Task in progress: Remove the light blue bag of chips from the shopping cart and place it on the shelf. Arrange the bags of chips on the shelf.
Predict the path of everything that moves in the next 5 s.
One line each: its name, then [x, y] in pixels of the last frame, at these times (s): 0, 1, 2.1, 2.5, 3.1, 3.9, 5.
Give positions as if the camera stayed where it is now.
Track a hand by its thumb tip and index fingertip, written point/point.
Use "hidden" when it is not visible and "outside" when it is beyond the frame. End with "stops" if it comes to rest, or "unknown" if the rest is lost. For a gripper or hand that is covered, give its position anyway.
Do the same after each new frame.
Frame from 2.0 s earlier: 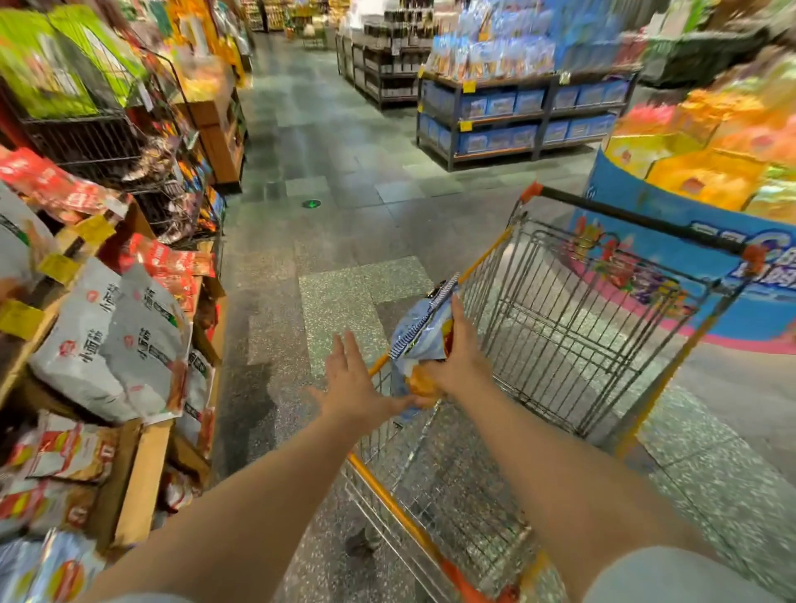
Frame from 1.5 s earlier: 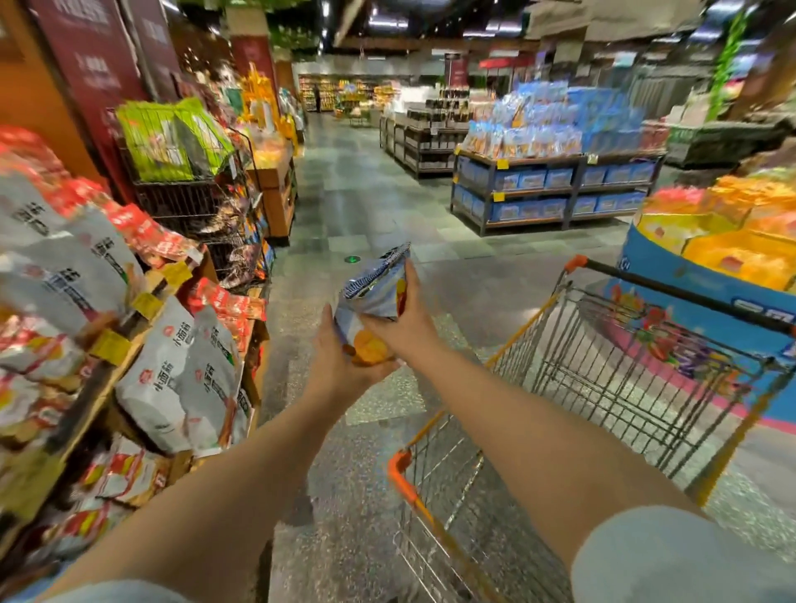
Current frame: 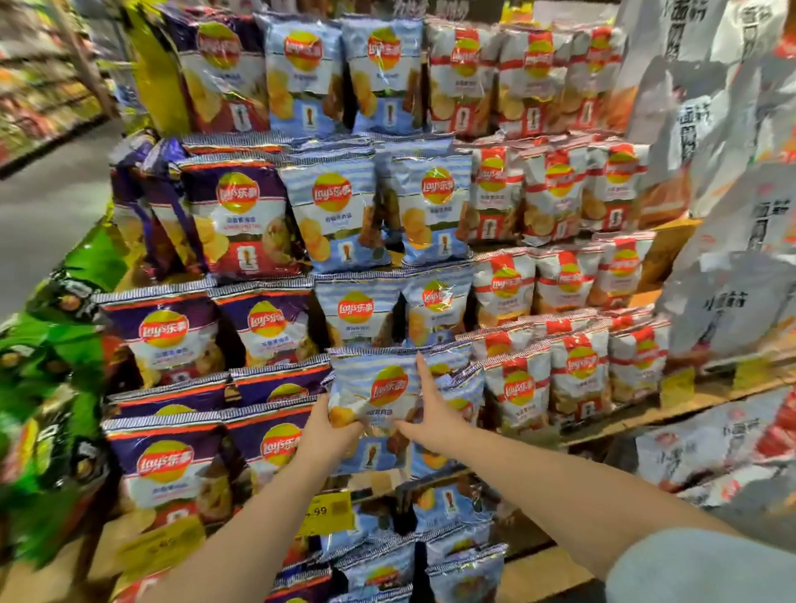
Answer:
light blue striped Lay's chip bag: [376, 402] [371, 423] [367, 427] [370, 428] [380, 430] stops
left hand: [364, 424]/[346, 397] [370, 443]/[342, 450] [359, 447]/[346, 421] [368, 443]/[361, 398] [408, 337]/[405, 291] [456, 143]/[467, 65] [468, 449]/[460, 404]
right hand: [389, 418]/[416, 350] [409, 424]/[394, 376] [387, 441]/[367, 398] [396, 430]/[374, 396] [407, 309]/[407, 292] [449, 105]/[451, 110] [478, 425]/[465, 385]

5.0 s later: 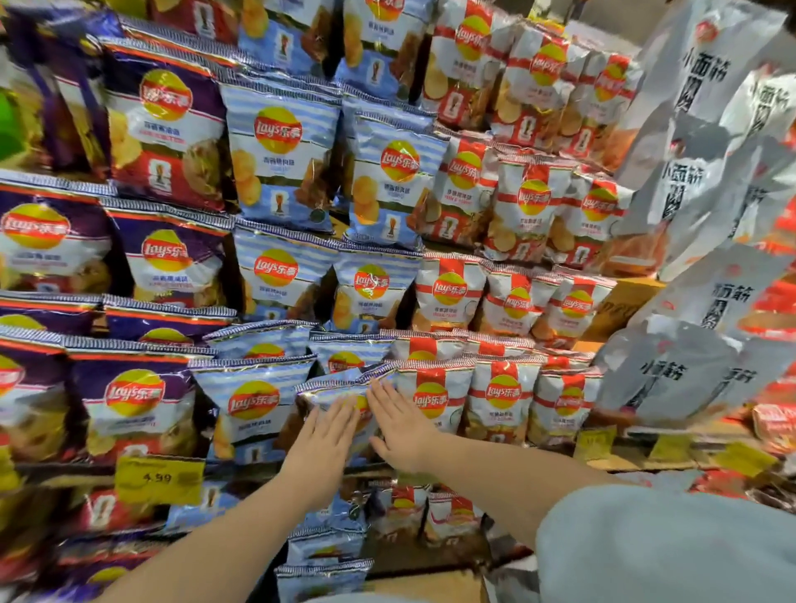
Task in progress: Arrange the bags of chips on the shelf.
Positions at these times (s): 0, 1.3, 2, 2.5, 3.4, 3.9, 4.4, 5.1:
left hand: [347, 453]/[355, 402] [359, 413]/[353, 364] [285, 394]/[258, 368] [272, 412]/[267, 381] [256, 406]/[268, 370] [271, 442]/[296, 377] [317, 419]/[331, 373] [294, 402]/[276, 373]
right hand: [369, 429]/[370, 384] [393, 357]/[397, 365] [309, 413]/[298, 371] [270, 346]/[261, 329] [246, 319]/[260, 310] [306, 382]/[325, 341] [329, 418]/[346, 379] [310, 417]/[324, 370]

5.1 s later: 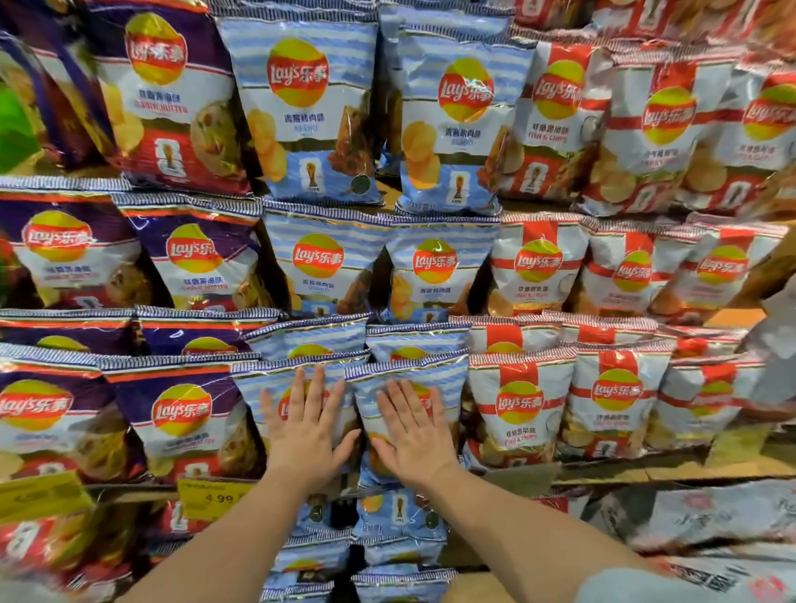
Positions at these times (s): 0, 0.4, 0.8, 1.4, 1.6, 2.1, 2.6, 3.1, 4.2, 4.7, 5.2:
left hand: [356, 415]/[333, 377] [408, 448]/[394, 392] [441, 434]/[424, 377] [447, 436]/[436, 380] [444, 432]/[424, 382] [334, 423]/[303, 381] [196, 436]/[170, 373] [178, 432]/[177, 380] [116, 414]/[131, 361] [41, 391]/[44, 340] [123, 350]/[180, 301]
right hand: [375, 430]/[387, 377] [468, 439]/[478, 388] [495, 409]/[507, 363] [579, 387]/[594, 370] [579, 388]/[594, 365] [381, 438]/[375, 377] [193, 441]/[193, 380] [200, 426]/[243, 386] [124, 405]/[170, 350] [79, 401]/[102, 345] [182, 349]/[215, 303]

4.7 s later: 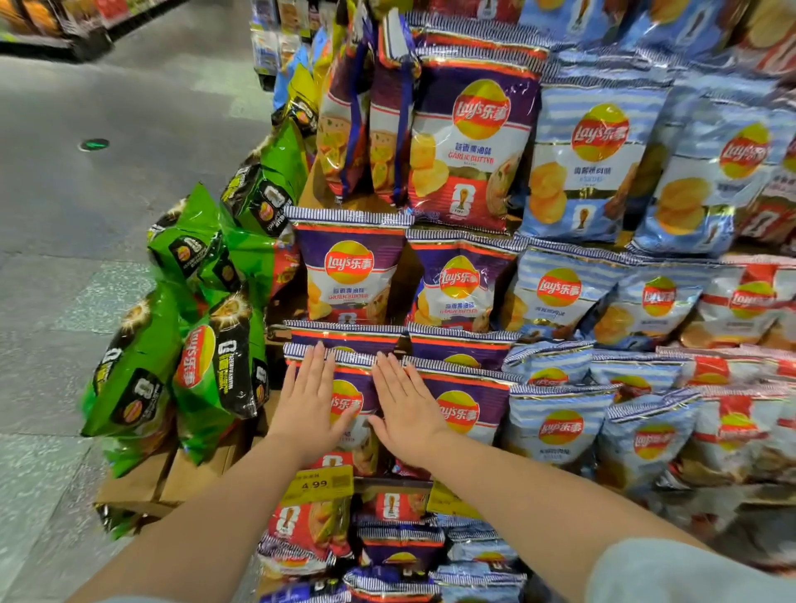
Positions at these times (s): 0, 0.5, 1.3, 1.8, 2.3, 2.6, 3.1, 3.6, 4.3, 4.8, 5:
left hand: [359, 399]/[326, 350] [452, 371]/[436, 321] [458, 288]/[443, 234] [449, 292]/[436, 227] [447, 297]/[432, 220] [449, 298]/[431, 219] [452, 295]/[430, 228] [470, 303]/[453, 235] [540, 306]/[539, 252] [547, 306]/[538, 246] [544, 306]/[543, 244]
right hand: [368, 406]/[376, 358] [445, 365]/[462, 323] [478, 291]/[492, 247] [484, 289]/[494, 240] [472, 300]/[498, 234] [474, 301]/[498, 232] [491, 290]/[505, 238] [499, 294]/[515, 240] [586, 296]/[598, 250] [594, 295]/[603, 249] [591, 290]/[593, 244]

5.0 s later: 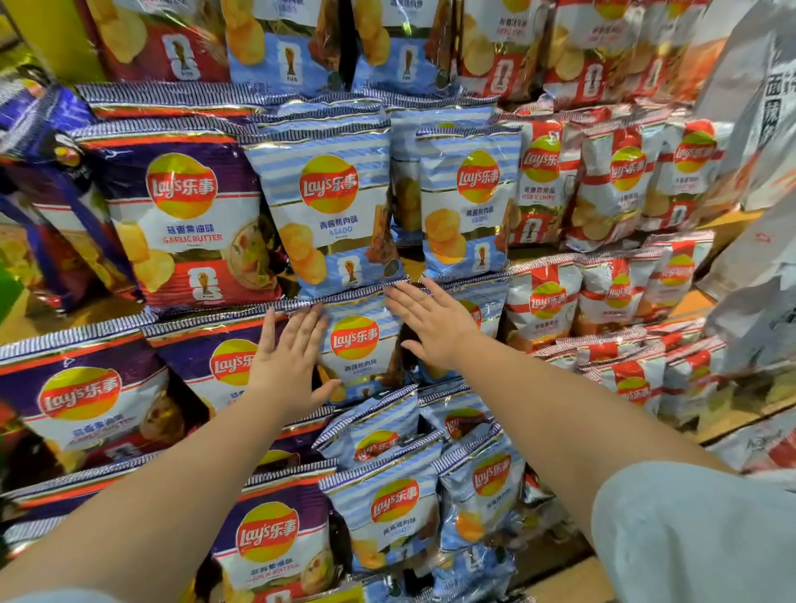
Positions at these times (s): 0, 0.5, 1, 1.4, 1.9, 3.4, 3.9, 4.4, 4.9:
left hand: [348, 368]/[324, 305] [418, 388]/[424, 322] [473, 337]/[439, 285] [465, 340]/[426, 296] [542, 321]/[536, 277] [603, 297]/[599, 253] [622, 273]/[621, 230] [601, 179]/[595, 130] [620, 166]/[615, 104]
right hand: [394, 337]/[382, 289] [486, 335]/[486, 292] [497, 320]/[488, 277] [502, 320]/[489, 281] [580, 301]/[579, 262] [637, 287]/[637, 249] [666, 256]/[640, 230] [639, 166]/[642, 126] [660, 143]/[662, 91]

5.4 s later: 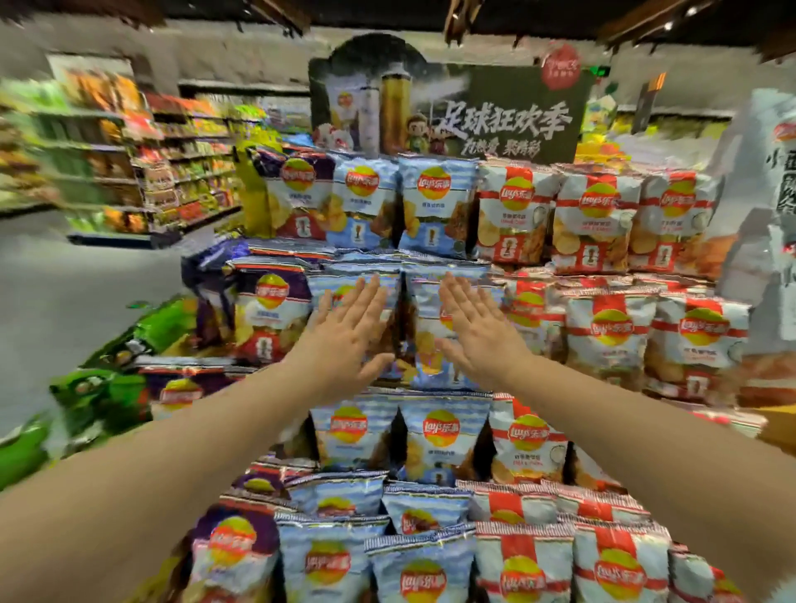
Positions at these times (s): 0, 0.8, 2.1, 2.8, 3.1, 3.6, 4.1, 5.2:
left hand: [396, 346]/[382, 283] outside outside outside outside [22, 246]/[66, 227] [93, 312]/[116, 290] [127, 353]/[163, 335]
right hand: [435, 336]/[443, 280] outside outside outside outside outside/[67, 281] [43, 326]/[77, 340] [113, 348]/[139, 348]

